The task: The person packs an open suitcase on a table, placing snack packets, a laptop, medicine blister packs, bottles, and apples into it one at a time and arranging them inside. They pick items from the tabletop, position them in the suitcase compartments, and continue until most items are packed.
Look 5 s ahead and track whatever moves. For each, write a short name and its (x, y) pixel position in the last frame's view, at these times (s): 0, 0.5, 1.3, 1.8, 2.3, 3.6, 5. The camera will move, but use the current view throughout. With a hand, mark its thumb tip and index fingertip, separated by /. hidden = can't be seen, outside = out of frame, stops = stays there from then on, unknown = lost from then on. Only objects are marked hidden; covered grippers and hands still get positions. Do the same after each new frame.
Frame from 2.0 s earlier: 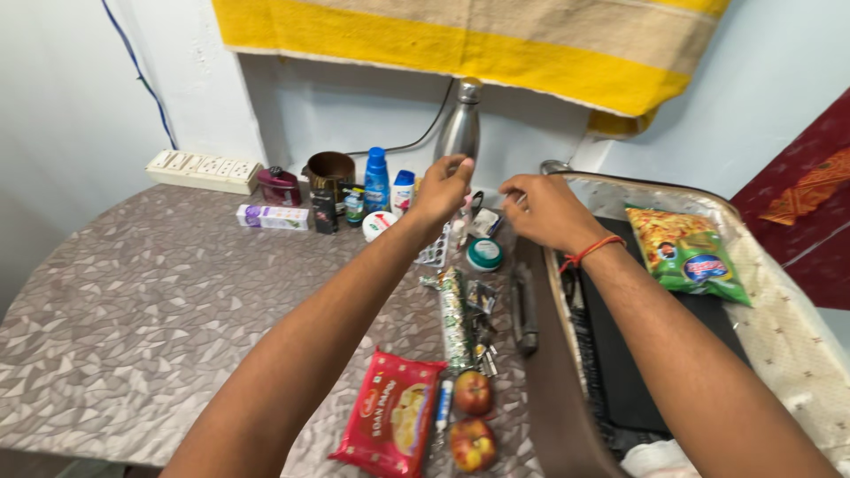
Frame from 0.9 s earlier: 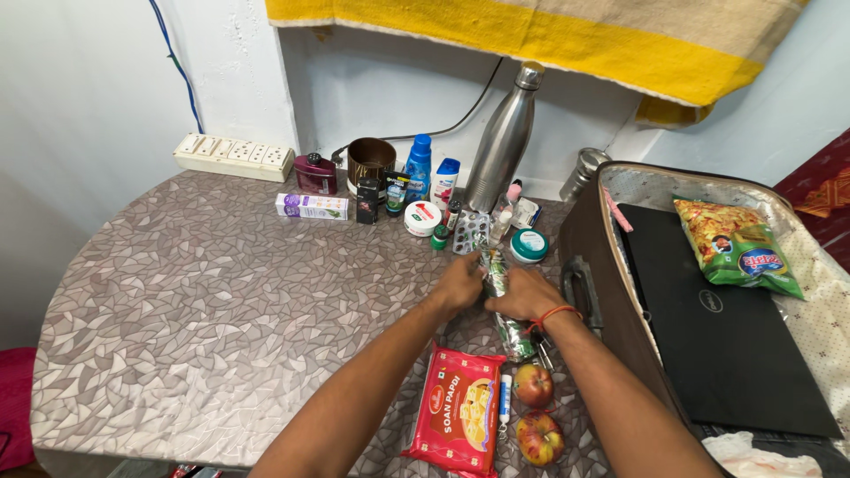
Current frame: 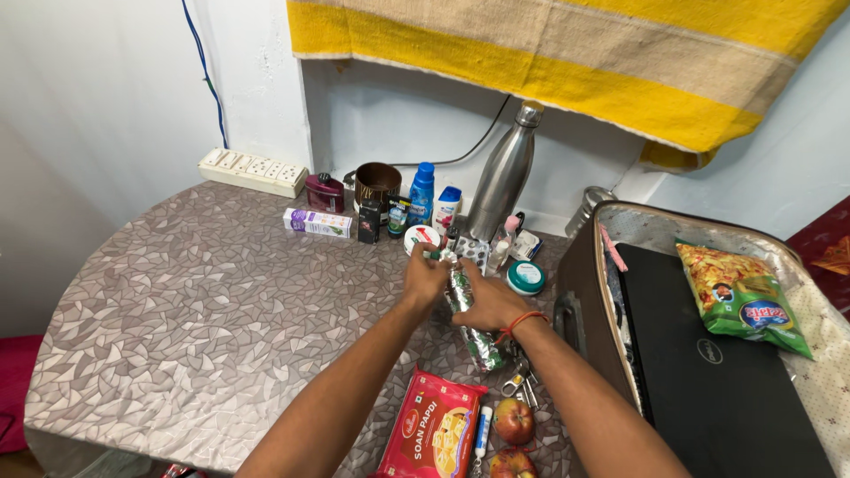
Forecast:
green-printed foil roll: (467, 312) (470, 336) (465, 325) stops
small black box: (368, 223) (368, 223) (368, 223) (374, 227) (384, 216) (561, 269) (783, 476)
left hand: (449, 259)/(438, 252) (436, 283)/(435, 285) (350, 239)/(346, 239) (332, 241)/(325, 235) (384, 233)/(377, 211) (537, 273)/(532, 251) (743, 469)/(721, 429)
right hand: (458, 323)/(466, 258) (452, 331)/(462, 283) (389, 246)/(394, 236) (375, 224)/(375, 203) (399, 204)/(398, 191) (596, 271)/(586, 257) outside/(828, 471)

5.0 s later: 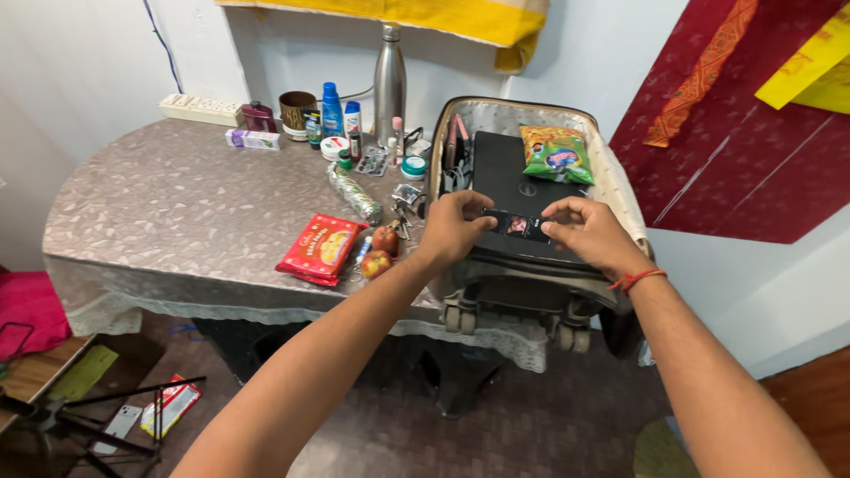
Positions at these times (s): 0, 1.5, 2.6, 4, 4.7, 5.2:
red Soan Papdi packet: (321, 248) (321, 248) (321, 248) (317, 240) (305, 233) (305, 229)
left hand: (492, 223)/(484, 206) (540, 274)/(540, 267) (350, 214)/(345, 216) (312, 254)/(277, 225) (297, 235)/(293, 231) (286, 227)/(290, 216)
right hand: (544, 227)/(544, 220) (581, 287)/(580, 282) (422, 198)/(424, 195) (321, 246)/(328, 225) (313, 230)/(321, 226) (320, 230)/(324, 228)

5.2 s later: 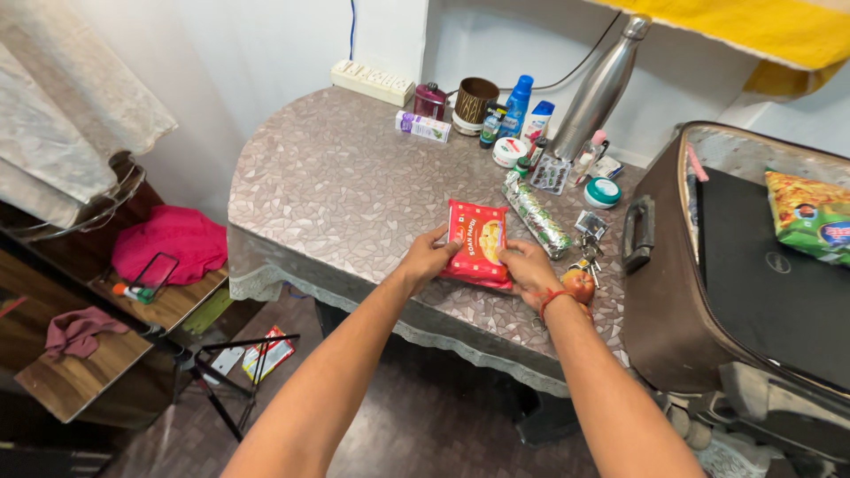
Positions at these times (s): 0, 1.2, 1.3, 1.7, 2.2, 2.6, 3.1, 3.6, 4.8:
red Soan Papdi packet: (477, 243) (707, 239) (747, 244) (814, 307) (821, 354) (815, 358) (821, 373) (828, 357) (828, 357)
left hand: (463, 239)/(462, 224) (682, 189)/(662, 208) (719, 195)/(677, 200) (790, 261)/(760, 262) (786, 318)/(767, 304) (785, 321)/(770, 306) (798, 342)/(784, 332) (805, 329)/(782, 300) (483, 187)/(472, 195)
right hand: (496, 248)/(494, 244) (765, 236)/(752, 240) (805, 246)/(785, 253) outside outside outside/(840, 337) (844, 367)/(800, 338) (845, 352)/(812, 320) (596, 222)/(596, 216)

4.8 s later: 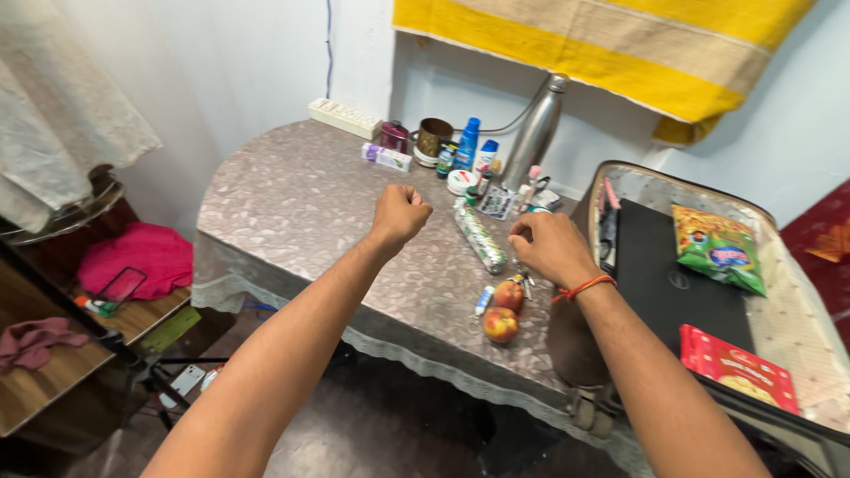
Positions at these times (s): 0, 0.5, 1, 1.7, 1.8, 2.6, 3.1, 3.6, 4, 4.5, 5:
white and purple carton: (386, 157) (386, 157) (386, 157) (386, 157) (388, 161) (391, 162) (390, 162) (389, 169) (383, 178) (379, 194) (400, 194)
left hand: (424, 210)/(413, 216) (350, 209)/(344, 211) (351, 190)/(342, 183) (368, 173)/(358, 165) (370, 173)/(357, 160) (374, 165)/(373, 149) (374, 164)/(374, 150) (372, 169)/(370, 154) (365, 181)/(361, 167) (362, 192)/(353, 180) (381, 194)/(373, 177)
right hand: (514, 240)/(516, 236) (440, 223)/(442, 218) (411, 188)/(415, 183) (405, 175)/(413, 162) (403, 176)/(414, 162) (407, 181)/(419, 164) (407, 181)/(417, 167) (405, 185)/(416, 174) (401, 192)/(407, 177) (399, 206)/(402, 196) (422, 206)/(424, 193)

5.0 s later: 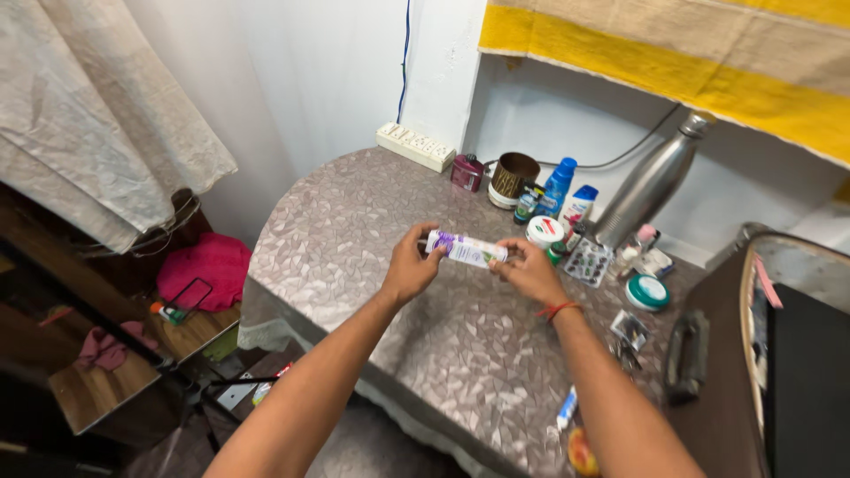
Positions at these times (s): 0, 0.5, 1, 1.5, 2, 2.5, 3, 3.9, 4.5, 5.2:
white and purple carton: (467, 250) (539, 294) (798, 383) outside outside outside outside stops
left hand: (445, 248)/(437, 226) (497, 276)/(490, 241) (697, 334)/(692, 285) outside outside outside (760, 341)/(744, 325) (481, 274)/(473, 263) (503, 229)/(495, 214) (517, 222)/(514, 205)
right hand: (492, 262)/(496, 245) (568, 297)/(574, 271) (797, 380)/(798, 343) outside outside outside outside/(829, 370) (572, 269)/(570, 258) (555, 210)/(558, 203) (533, 206)/(542, 196)

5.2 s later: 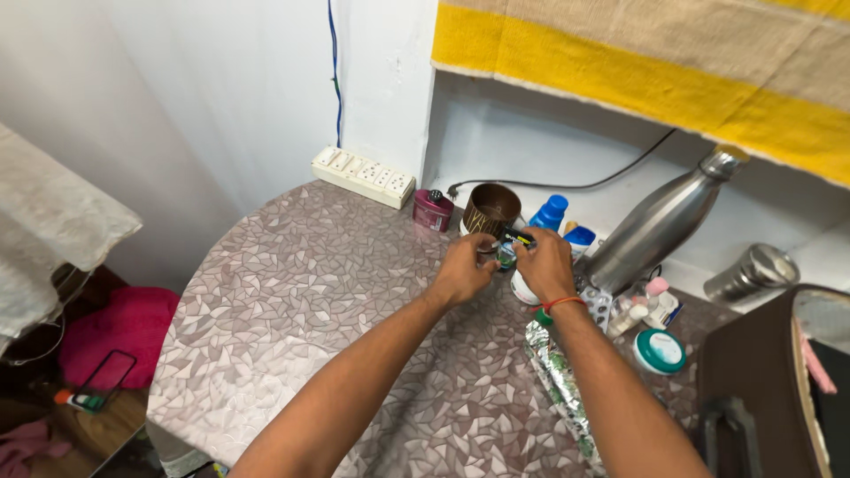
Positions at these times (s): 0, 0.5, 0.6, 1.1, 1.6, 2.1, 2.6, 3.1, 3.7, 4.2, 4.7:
black and green face wash tube: (511, 248) (512, 255) (512, 256) (509, 267) (526, 288) (567, 267) (636, 291) (746, 386) outside outside outside
left hand: (496, 264)/(490, 241) (499, 281)/(490, 252) (497, 285)/(490, 253) (496, 287)/(491, 256) (508, 309)/(508, 282) (551, 273)/(546, 248) (618, 311)/(596, 277) (720, 409)/(689, 357) outside outside outside
right hand: (514, 244)/(523, 229) (517, 250)/(520, 249) (517, 250)/(520, 250) (521, 266)/(521, 266) (545, 288)/(544, 283) (601, 271)/(619, 234) (666, 282)/(670, 242) (772, 372)/(767, 340) outside outside outside

